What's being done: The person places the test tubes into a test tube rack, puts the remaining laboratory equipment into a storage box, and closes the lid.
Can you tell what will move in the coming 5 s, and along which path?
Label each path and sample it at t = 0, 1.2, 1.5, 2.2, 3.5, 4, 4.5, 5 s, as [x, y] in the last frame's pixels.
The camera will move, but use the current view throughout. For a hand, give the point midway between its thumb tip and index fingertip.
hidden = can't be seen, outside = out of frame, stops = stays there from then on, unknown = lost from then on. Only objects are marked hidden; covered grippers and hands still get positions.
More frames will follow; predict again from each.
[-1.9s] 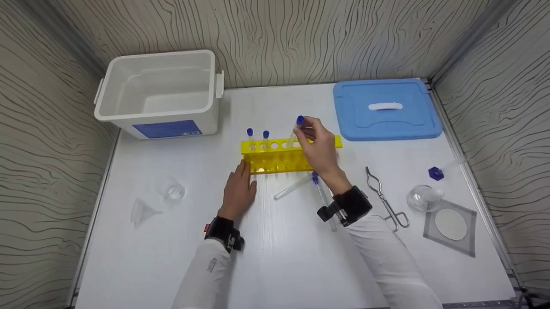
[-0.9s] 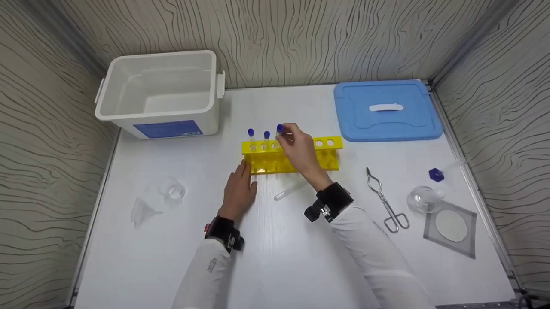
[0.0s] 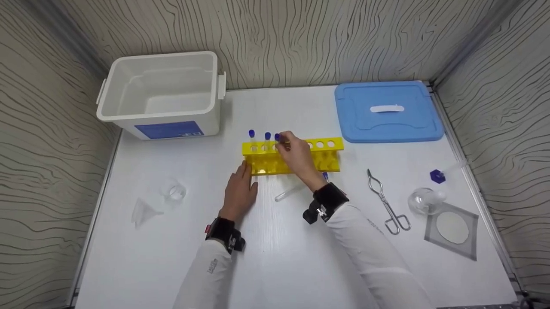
test tube with blue cap: [332, 198] [332, 198] [332, 198] [332, 198] [337, 198] [337, 195] [334, 186] [330, 178]
right hand: [283, 148] [331, 161] [336, 168] [336, 183] [335, 190] [334, 185] [331, 176] [329, 167]

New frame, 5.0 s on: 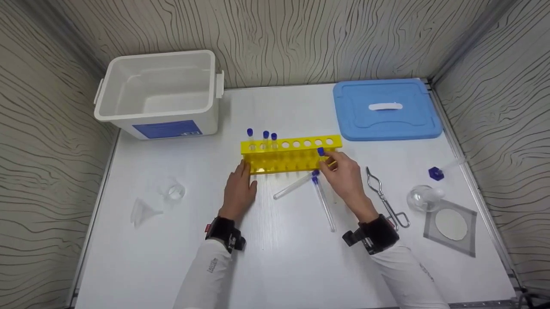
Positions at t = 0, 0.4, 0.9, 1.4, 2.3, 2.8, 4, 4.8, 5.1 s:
test tube with blue cap: [329, 176] [324, 162] [312, 146] [300, 135] [290, 139] [287, 147] stops
right hand: [328, 165] [328, 154] [318, 141] [307, 134] [296, 137] [293, 143] [296, 145] [318, 167] [323, 180]

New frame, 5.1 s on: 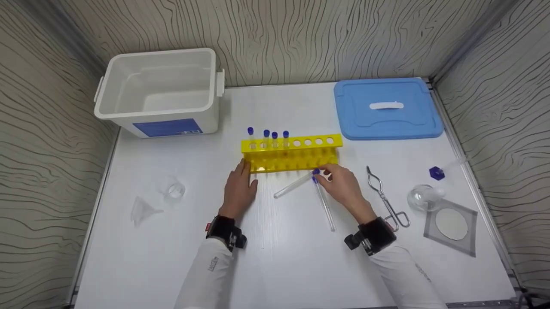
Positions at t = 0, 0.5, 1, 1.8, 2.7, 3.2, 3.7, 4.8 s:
test tube with blue cap: [324, 204] [324, 204] [325, 203] [326, 203] [327, 196] [325, 182] [325, 164] [307, 132]
right hand: [324, 179] [324, 188] [321, 192] [323, 198] [322, 190] [321, 179] [323, 160] [313, 132]

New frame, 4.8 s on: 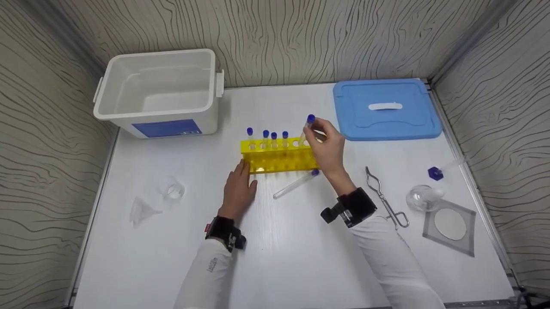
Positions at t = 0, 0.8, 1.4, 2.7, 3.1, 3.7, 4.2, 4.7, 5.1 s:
test tube with blue cap: [306, 132] [300, 138] [297, 146] stops
right hand: [312, 133] [307, 138] [305, 144] [316, 152] [314, 166] [303, 186] [302, 187] [306, 187] [314, 189]

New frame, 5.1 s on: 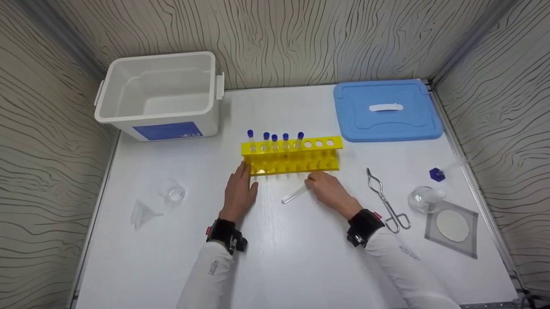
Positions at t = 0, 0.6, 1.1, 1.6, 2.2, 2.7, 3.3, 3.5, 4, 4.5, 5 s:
test tube with blue cap: [302, 190] [315, 195] [315, 195] [315, 195] [322, 199] [328, 196] [330, 180] [331, 171] [331, 144] [323, 134] [312, 129]
right hand: [315, 191] [324, 195] [336, 184] [333, 188] [327, 194] [325, 192] [327, 173] [331, 163] [337, 140] [327, 133] [316, 129]

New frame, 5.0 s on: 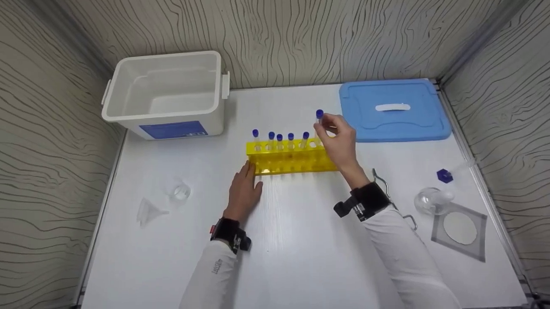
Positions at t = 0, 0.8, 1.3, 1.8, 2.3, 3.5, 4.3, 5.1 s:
yellow test tube rack: [295, 157] [295, 157] [295, 157] [295, 157] [295, 157] [288, 158] [274, 158] [266, 157]
test tube with blue cap: [280, 151] [280, 151] [280, 151] [280, 151] [280, 151] [273, 152] [258, 152] [249, 151]
test tube with blue cap: [290, 150] [290, 150] [290, 150] [290, 150] [290, 150] [283, 151] [268, 151] [260, 151]
test tube with blue cap: [302, 149] [302, 149] [302, 149] [302, 149] [302, 149] [295, 151] [281, 151] [273, 149]
test tube with blue cap: [317, 129] [316, 140] [314, 147] [314, 147] [313, 144] [307, 146] [291, 146] [282, 146]
left hand: [264, 179] [264, 179] [264, 179] [264, 179] [264, 179] [257, 178] [243, 177] [271, 178]
right hand: [322, 129] [322, 140] [320, 146] [324, 148] [334, 152] [328, 158] [313, 159] [304, 160]

